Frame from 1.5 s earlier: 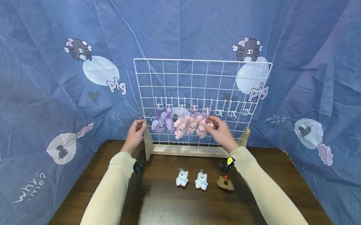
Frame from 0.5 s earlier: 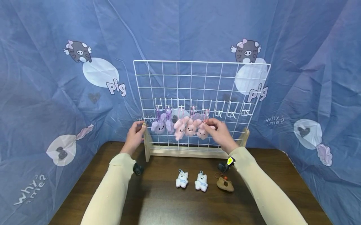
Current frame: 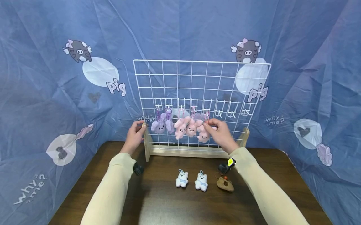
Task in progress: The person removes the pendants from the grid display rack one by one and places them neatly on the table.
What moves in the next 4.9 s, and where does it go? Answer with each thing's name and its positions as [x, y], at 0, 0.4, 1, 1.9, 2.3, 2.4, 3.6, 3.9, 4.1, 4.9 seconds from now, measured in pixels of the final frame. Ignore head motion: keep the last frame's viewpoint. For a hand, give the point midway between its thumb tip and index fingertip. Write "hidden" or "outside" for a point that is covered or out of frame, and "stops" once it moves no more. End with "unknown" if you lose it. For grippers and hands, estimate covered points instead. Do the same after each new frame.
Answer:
pink plush bunny pendant: [203, 134] [202, 137] [202, 139] [199, 142] [196, 145] [195, 147] [179, 157] [175, 164] [171, 168] [164, 178]
right hand: [201, 124] [201, 125] [201, 125] [197, 127] [194, 130] [192, 132] [178, 144] [174, 150] [170, 154] [165, 163]

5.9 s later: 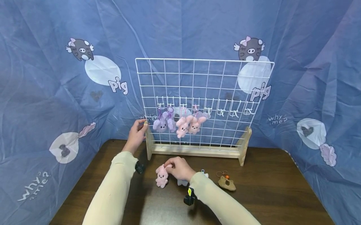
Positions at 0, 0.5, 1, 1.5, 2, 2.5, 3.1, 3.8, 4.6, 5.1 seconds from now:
right hand: [164, 165] [164, 163] [166, 161] [179, 154] [193, 142] [201, 128] [201, 122] [197, 120] [191, 118] [191, 121]

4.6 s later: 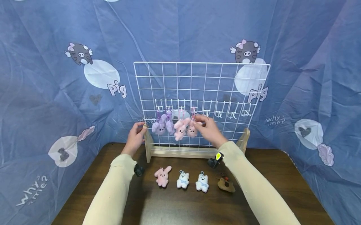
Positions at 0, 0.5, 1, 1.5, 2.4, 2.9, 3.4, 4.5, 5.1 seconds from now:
pink plush bunny pendant: [192, 129] [192, 131] [191, 133] [188, 136] [191, 137] [194, 150] [203, 167] [219, 199] [227, 209]
right hand: [190, 120] [190, 123] [190, 123] [191, 123] [195, 124] [196, 136] [200, 150] [213, 181] [219, 188]

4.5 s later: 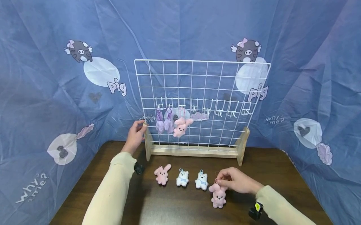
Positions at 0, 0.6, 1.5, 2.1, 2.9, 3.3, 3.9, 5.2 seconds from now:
pink plush bunny pendant: [218, 197] [227, 207] [227, 217] stops
right hand: [213, 179] [219, 187] [219, 196] [218, 183] [202, 135] [193, 125] [185, 120] [179, 121]

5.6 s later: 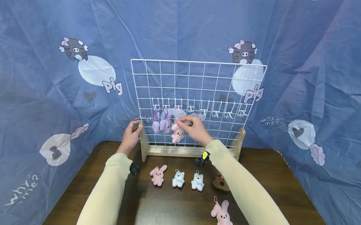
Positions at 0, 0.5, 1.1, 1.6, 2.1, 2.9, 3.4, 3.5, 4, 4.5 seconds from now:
pink plush bunny pendant: [178, 134] [178, 135] [179, 137] [181, 143] [182, 158] [188, 177] [190, 189] [192, 191] [196, 199] [197, 208]
right hand: [175, 122] [176, 122] [178, 122] [179, 129] [178, 142] [183, 160] [185, 172] [186, 173] [189, 181] [190, 188]

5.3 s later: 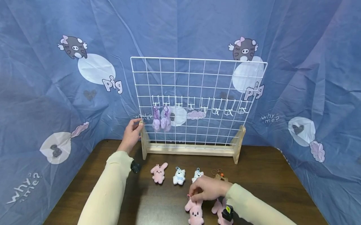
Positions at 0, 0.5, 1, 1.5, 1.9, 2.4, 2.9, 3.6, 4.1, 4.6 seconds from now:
right hand: [189, 195] [191, 184] [190, 158] [185, 134] [178, 121] [171, 116] [166, 114] [165, 115] stops

